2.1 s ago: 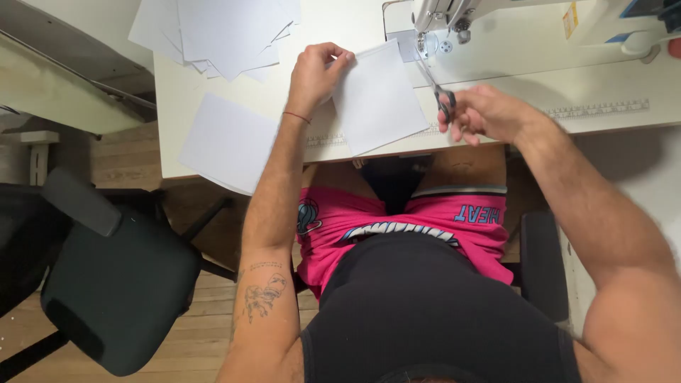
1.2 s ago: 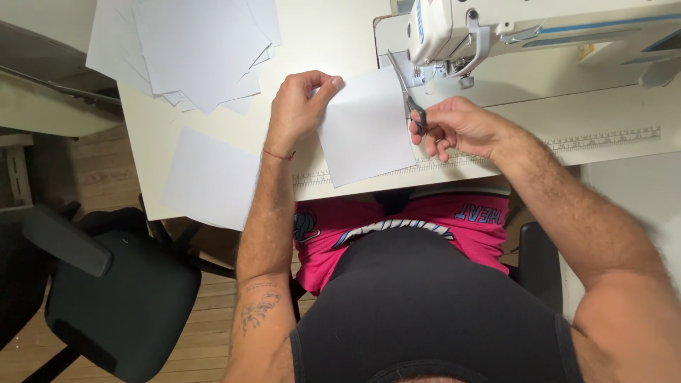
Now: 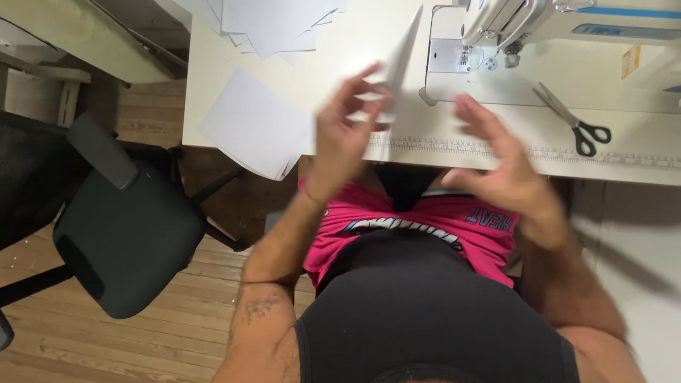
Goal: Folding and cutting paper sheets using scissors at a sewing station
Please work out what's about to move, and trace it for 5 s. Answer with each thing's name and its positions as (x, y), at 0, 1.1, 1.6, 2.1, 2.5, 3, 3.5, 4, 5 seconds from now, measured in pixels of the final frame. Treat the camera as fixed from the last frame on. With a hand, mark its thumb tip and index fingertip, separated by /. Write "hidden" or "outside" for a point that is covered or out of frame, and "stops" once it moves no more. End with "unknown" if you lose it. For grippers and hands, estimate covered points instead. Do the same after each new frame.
black-handled scissors: (574, 122) (574, 122) (576, 116) (580, 122) (566, 117) (561, 122) (476, 155) (474, 147) (473, 139)
white sheet with hemmed edge: (392, 80) (372, 122) (376, 133) (403, 128) (413, 122) (416, 121) (417, 124) (419, 129) (422, 131)
left hand: (381, 104)/(378, 66) (357, 103)/(351, 92) (420, 91)/(413, 87) (419, 67)/(417, 74) (413, 46)/(412, 53) (410, 56)/(412, 58) (441, 80)/(433, 83) (449, 84)/(443, 84) (467, 88)/(462, 85)
right hand: (444, 182)/(464, 99) (441, 77)/(439, 80) (579, 127)/(588, 117) (591, 137)/(613, 119) (567, 135)/(575, 124) (578, 145)/(585, 131) (493, 186)/(500, 203) (488, 177)/(487, 193) (494, 164)/(490, 181)

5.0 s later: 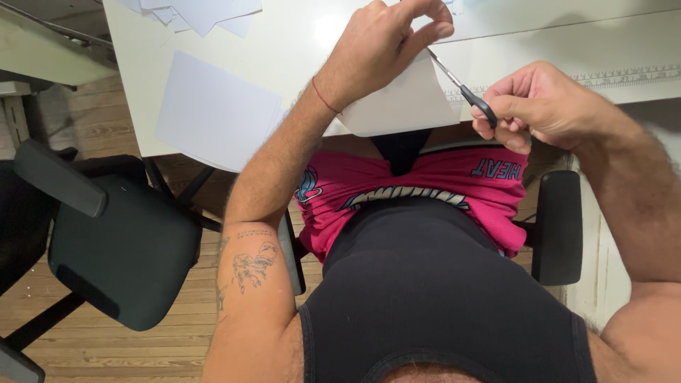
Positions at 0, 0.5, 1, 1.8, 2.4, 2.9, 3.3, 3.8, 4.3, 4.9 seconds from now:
black-handled scissors: (463, 88) hidden hidden (605, 41) stops
white sheet with hemmed edge: (401, 94) (301, 17) outside stops
white rectangular sheet: hidden hidden hidden (238, 106) (339, 98) (366, 95) (391, 72) (373, 91) (371, 99) (368, 97)
neat stack of white sheets: (218, 111) (218, 111) (218, 111) (235, 119) (190, 85) (191, 93) stops

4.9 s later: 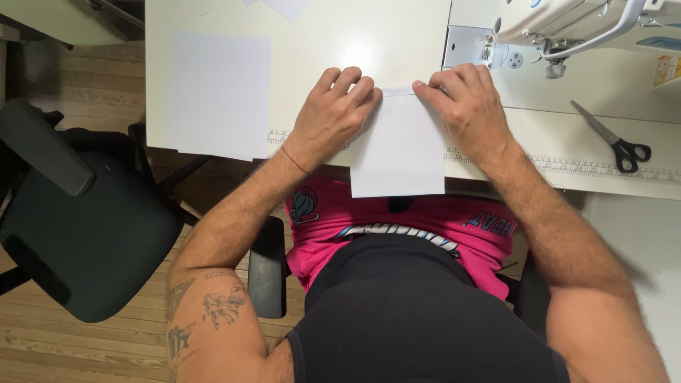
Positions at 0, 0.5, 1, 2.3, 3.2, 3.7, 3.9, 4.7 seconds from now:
white rectangular sheet: (397, 143) (398, 142) (398, 141) (417, 143) (429, 122) (427, 118) (426, 118) (430, 109)
left hand: (363, 88)/(367, 93) (383, 148)/(373, 96) (400, 144)/(393, 85) (416, 148)/(437, 97) (455, 149)/(488, 117) (488, 149)/(485, 90) (479, 153)/(476, 98) (485, 142)/(486, 87)
right hand: (433, 89)/(418, 84) (444, 108)/(430, 99) (427, 117)/(417, 89) (480, 159)/(477, 119) (463, 198)/(478, 169) (459, 197)/(476, 168) (458, 200)/(479, 174) (453, 193)/(475, 167)

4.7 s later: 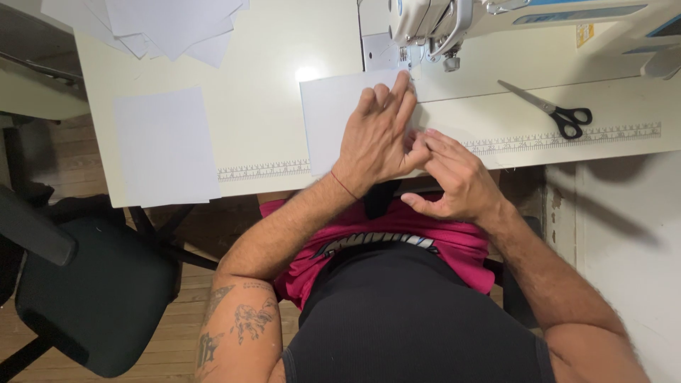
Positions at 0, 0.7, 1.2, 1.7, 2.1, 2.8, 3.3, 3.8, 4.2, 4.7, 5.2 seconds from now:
white rectangular sheet: (360, 120) (356, 108) (355, 105) (356, 103) (355, 107) (356, 105) (357, 106) (358, 103) (358, 103) (357, 97) (354, 84)
left hand: (421, 140)/(409, 88) (415, 124)/(407, 72) (414, 122)/(407, 69) (413, 106)/(408, 69) (408, 111)/(409, 67) (416, 123)/(411, 69) (418, 126)/(413, 71) (417, 123)/(413, 69) (417, 123)/(413, 69) (418, 120)/(414, 64) (418, 106)/(392, 38)
right hand: (398, 196)/(415, 166) (395, 177)/(411, 137) (394, 174)/(413, 137) (392, 176)/(411, 147) (392, 175)/(410, 130) (412, 168)/(428, 151) (588, 119)/(635, 75) (597, 109)/(650, 69) (606, 92)/(620, 77) (594, 98)/(649, 69) (482, 143)/(512, 105)

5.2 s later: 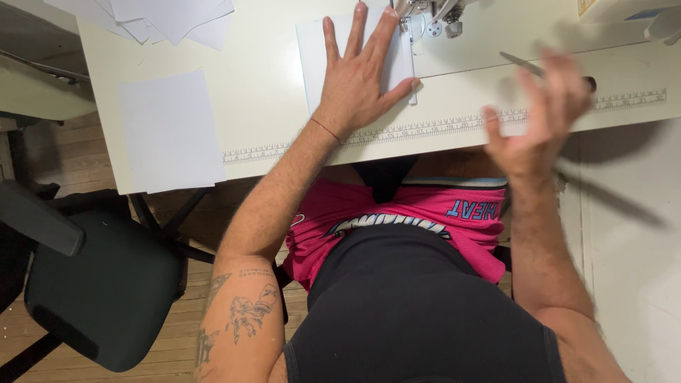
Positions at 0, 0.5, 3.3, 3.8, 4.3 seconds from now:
black-handled scissors: (543, 72) (543, 72) (543, 72) (556, 79) (549, 83)
white rectangular sheet: (355, 61) (355, 47) hidden hidden (325, 50)
left hand: (421, 80)/(393, 11) (419, 65)/(398, 7) unknown
right hand: (487, 110)/(516, 71) (502, 103)/(532, 67) (591, 67)/(657, 37) (579, 99)/(585, 88) (566, 107)/(578, 89)

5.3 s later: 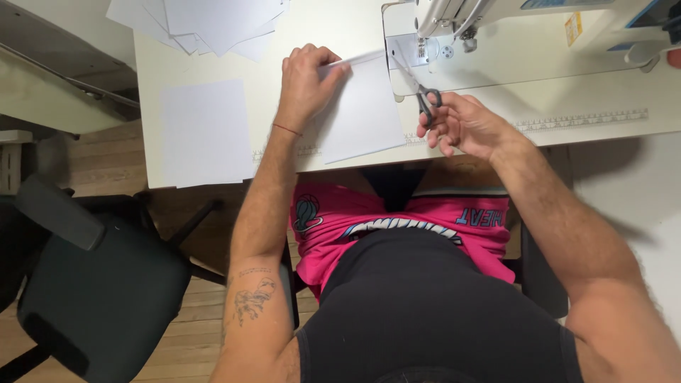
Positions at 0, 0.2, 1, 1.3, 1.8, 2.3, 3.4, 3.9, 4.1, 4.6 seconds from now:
black-handled scissors: (418, 89) (411, 88) (399, 68) (398, 70) (472, 115) hidden (570, 83) stops
white rectangular sheet: (360, 106) (364, 105) (367, 110) (366, 109) (309, 69) (245, 24) hidden hidden hidden hidden
white rectangular sheet: hidden hidden hidden hidden hidden (212, 132) (318, 55) (335, 97) stops
left hand: (346, 64)/(336, 70) (344, 60)/(345, 66) (351, 59)/(351, 72) (350, 59)/(350, 72) unknown
right hand: (428, 98)/(423, 120) (420, 98)/(417, 120) (404, 83)/(400, 102) (404, 86)/(402, 105) (486, 134)/(492, 124) (519, 98)/(523, 89) (360, 54)/(365, 55) (376, 138)/(380, 135) (373, 130)/(380, 131) (373, 130)/(383, 130)

